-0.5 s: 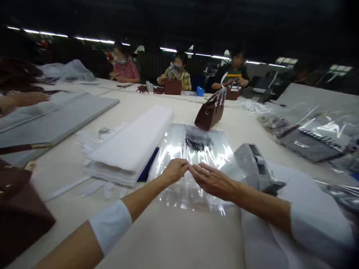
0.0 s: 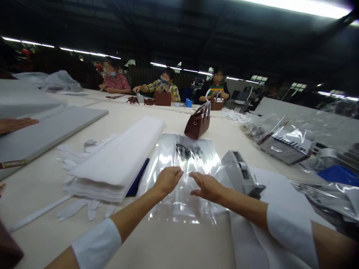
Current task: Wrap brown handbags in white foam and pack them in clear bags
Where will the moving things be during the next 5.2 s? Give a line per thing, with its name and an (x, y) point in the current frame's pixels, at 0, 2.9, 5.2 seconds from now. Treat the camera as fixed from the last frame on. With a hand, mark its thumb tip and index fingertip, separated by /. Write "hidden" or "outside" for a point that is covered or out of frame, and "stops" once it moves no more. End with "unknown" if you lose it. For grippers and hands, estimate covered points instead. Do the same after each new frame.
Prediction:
clear plastic bag: (185, 179) (184, 173) (176, 185)
left hand: (181, 172)/(178, 180) (185, 173)/(186, 175) (138, 223)/(141, 210)
right hand: (190, 189)/(187, 178) (206, 198)/(196, 190) unknown

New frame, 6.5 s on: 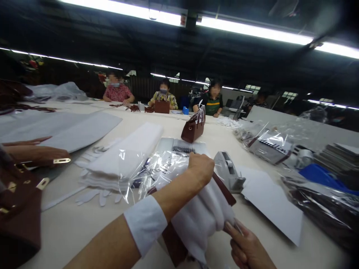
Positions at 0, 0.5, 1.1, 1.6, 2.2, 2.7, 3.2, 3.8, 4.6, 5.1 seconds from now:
clear plastic bag: (171, 176) (195, 192) (200, 188) (186, 188) (184, 191) (180, 184) (183, 181) stops
brown leather handbag: (194, 213) (193, 201) (193, 188) (184, 185) (186, 178) (179, 175) stops
white foam sheet: (201, 213) (201, 200) (201, 187) (186, 182) (190, 178) (182, 175) stops
white cardboard sheet: (272, 200) (272, 200) (272, 200) (272, 200) (272, 200) (272, 200) (270, 192) (241, 215) (284, 192) (238, 181)
white cardboard sheet with brown back: hidden hidden hidden hidden hidden hidden hidden hidden (260, 191) (266, 203)
left hand: (209, 166)/(208, 165) (223, 233)/(228, 216) (160, 203)/(160, 200) (156, 218)/(145, 209) (134, 211)/(136, 210) (148, 204)/(146, 201) unknown

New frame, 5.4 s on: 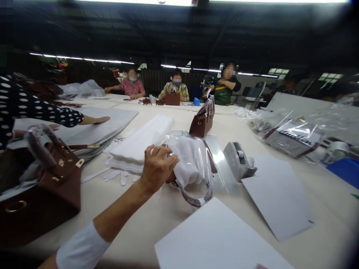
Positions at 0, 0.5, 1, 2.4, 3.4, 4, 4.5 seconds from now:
clear plastic bag: (188, 168) (187, 162) (190, 160) (188, 155) (190, 156) (190, 156) (185, 153)
brown leather handbag: (190, 163) (190, 163) (190, 163) (193, 152) (194, 154) (194, 152) (189, 147)
white foam sheet: (190, 161) (190, 161) (190, 161) (199, 154) (199, 156) (200, 152) (197, 148)
white cardboard sheet: (220, 161) (187, 153) (187, 150) (186, 141) (188, 142) (186, 140) (184, 137)
white cardboard sheet with brown back: (278, 196) (278, 196) (278, 196) (237, 245) (189, 194) (183, 176) hidden
left hand: (177, 159)/(177, 158) (182, 168)/(184, 167) (181, 173)/(185, 167) (186, 166)/(194, 152) (188, 166)/(195, 153) (188, 163)/(194, 151) (185, 157)/(192, 146)

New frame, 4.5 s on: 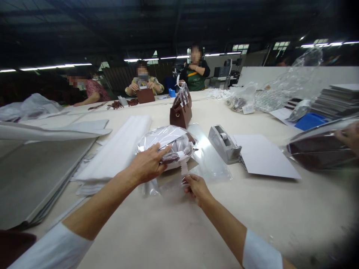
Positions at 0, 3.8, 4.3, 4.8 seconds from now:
clear plastic bag: (165, 155) hidden hidden (231, 122)
brown leather handbag: (167, 149) hidden hidden (233, 125)
brown leather handbag: (181, 113) hidden hidden (186, 181)
white foam sheet: (116, 148) (110, 141) (97, 145) (156, 233)
left hand: (165, 162)/(171, 146) (112, 175)/(118, 168) (92, 156)/(97, 154) (184, 242)/(187, 236)

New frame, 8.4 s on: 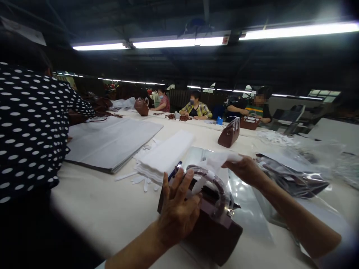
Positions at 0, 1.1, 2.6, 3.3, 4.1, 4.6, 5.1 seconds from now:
brown leather handbag: (205, 220) (206, 216) (192, 211) (201, 212) (199, 210) (193, 208) (194, 209)
white foam sheet: (219, 164) (212, 182) (191, 216) (214, 161) (214, 161) (218, 179) (219, 164)
left hand: (197, 201)/(203, 196) (202, 185)/(202, 181) (171, 268)/outside (191, 222)/(189, 226) (199, 201)/(200, 198) (237, 175)/(229, 174) (193, 158)/(191, 159)
right hand: (222, 163)/(222, 165) (211, 207)/(215, 192) (217, 193)/(232, 185) (215, 185)/(218, 185) (222, 248)/(220, 231) stops

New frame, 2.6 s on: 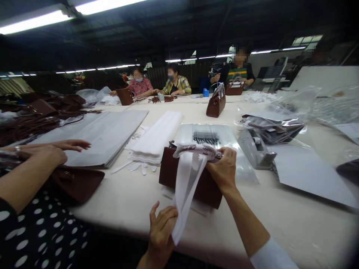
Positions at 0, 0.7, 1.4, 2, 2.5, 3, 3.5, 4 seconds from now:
brown leather handbag: (190, 179) (199, 176) (199, 171) (194, 173) stops
white foam sheet: (188, 183) (202, 131) (202, 131) (207, 146) (205, 131) stops
left hand: (174, 224)/(182, 224) (185, 187)/(184, 190) (189, 167)/(189, 165) (221, 136)/(214, 137) (180, 133)/(179, 135) (189, 145)/(186, 147) (185, 141)/(186, 138) (221, 122)/(214, 115)
right hand: (206, 157)/(219, 147) (204, 152)/(208, 151) (215, 199)/(212, 186) stops

